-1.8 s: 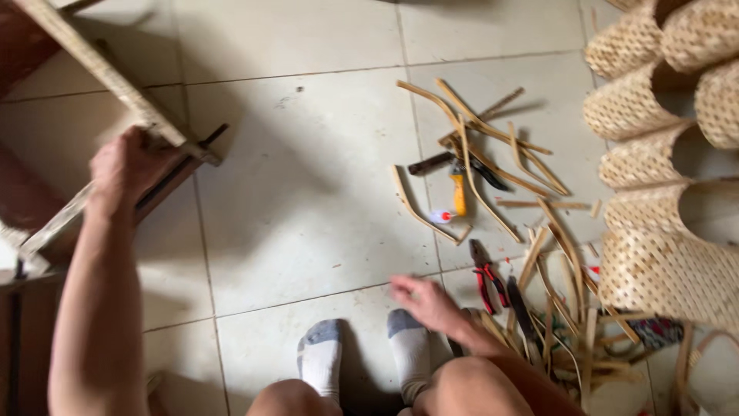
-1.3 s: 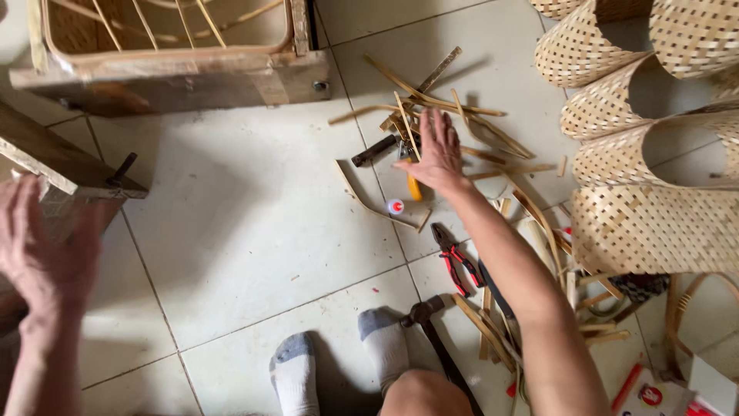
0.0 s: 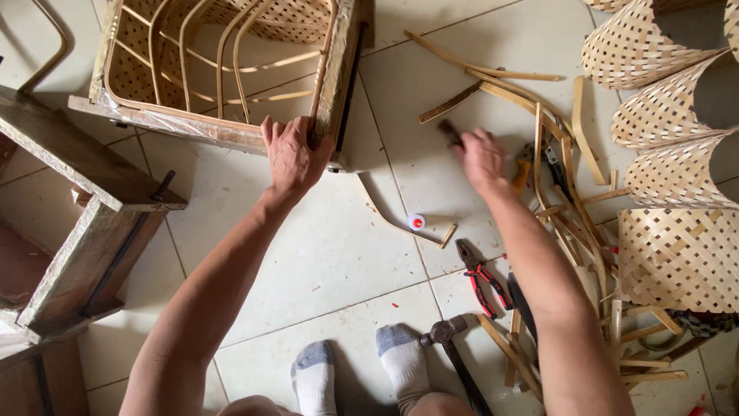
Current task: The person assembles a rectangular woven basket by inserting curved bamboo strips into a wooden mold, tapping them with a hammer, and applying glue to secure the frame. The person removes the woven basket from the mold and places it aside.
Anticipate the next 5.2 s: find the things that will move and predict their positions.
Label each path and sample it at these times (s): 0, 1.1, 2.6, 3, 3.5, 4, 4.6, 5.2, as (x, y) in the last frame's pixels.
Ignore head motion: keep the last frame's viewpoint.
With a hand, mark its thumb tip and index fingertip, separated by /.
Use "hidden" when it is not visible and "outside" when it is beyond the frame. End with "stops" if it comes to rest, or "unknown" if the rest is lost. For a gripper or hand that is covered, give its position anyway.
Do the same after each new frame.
wooden mold with woven basket: (225, 60) (245, 210) (260, 263) (208, 314) (254, 258) (254, 250) (244, 250) (240, 266)
hammer: (458, 363) (458, 363) (454, 349) (427, 327) (394, 269) (362, 166) (278, 137) (182, 201)
dark flat metal blade: (451, 134) (472, 159) stops
left hand: (329, 138)/(313, 134) (303, 305)/(295, 288) (256, 345)/(278, 330) (233, 358)/(206, 352) (222, 320)/(217, 287) (225, 305)/(220, 276) (219, 288)/(217, 262) (222, 286)/(218, 258)
right hand: (456, 148)/(461, 144) (445, 244)/(459, 230) (446, 360)/(452, 350) (420, 345)/(423, 339) (395, 280)/(400, 282) (363, 172)/(366, 184) (281, 143)/(295, 153) (195, 213)/(193, 192)

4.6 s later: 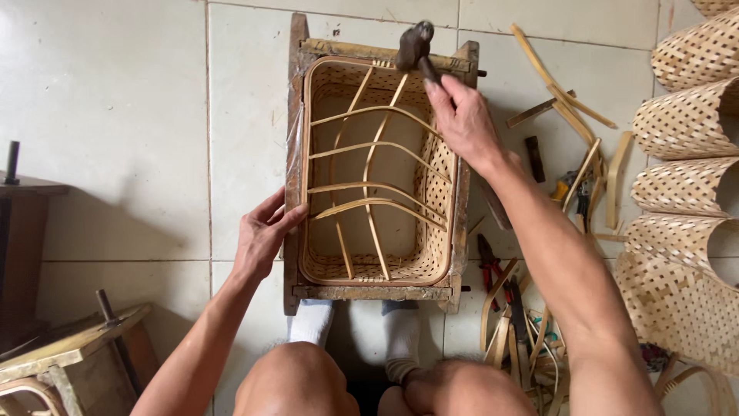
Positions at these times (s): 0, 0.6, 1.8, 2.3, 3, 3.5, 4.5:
wooden mold with woven basket: (379, 173) (374, 187) (384, 204) (384, 192) (389, 195) (389, 185) (400, 189)
hammer: (434, 79) (346, 108) (327, 310) (328, 176) (338, 82) (439, 58) (422, 76)
left hand: (302, 212)/(289, 188) (305, 211)/(291, 185) (321, 310)/(299, 257) (312, 264)/(305, 238) (334, 306)/(361, 284) stops
right hand: (435, 85)/(431, 101) (362, 121)/(351, 102) (345, 302)/(329, 268) (344, 176)/(340, 172) (346, 89)/(344, 96) (439, 69)/(429, 71) (420, 83)/(411, 77)

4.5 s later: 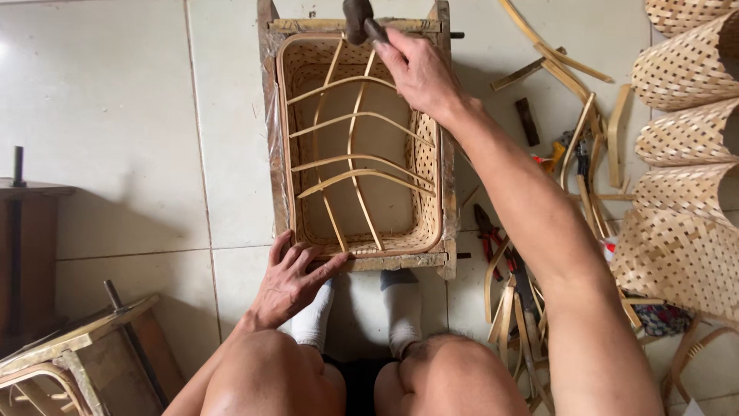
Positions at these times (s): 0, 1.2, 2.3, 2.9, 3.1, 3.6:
wooden mold with woven basket: (360, 144) (362, 150) (367, 134) (363, 136) (362, 147) (346, 161)
hammer: (378, 34) (384, 266) (462, 268) (462, 297) stops
glue bottle with red cap: (526, 159) (526, 159) (526, 159) (552, 105) (564, 72) (400, 33)
left hand: (316, 272)/(346, 252) (260, 221)/(289, 210) (281, 213)/(273, 189) (282, 219)/(275, 195) (288, 218)/(283, 193) (272, 140)/(265, 126)
right hand: (382, 45)/(375, 41) (397, 280)/(387, 248) (456, 278)/(465, 273) (560, 112)/(547, 103) (573, 81)/(553, 59) (391, 64)/(396, 45)

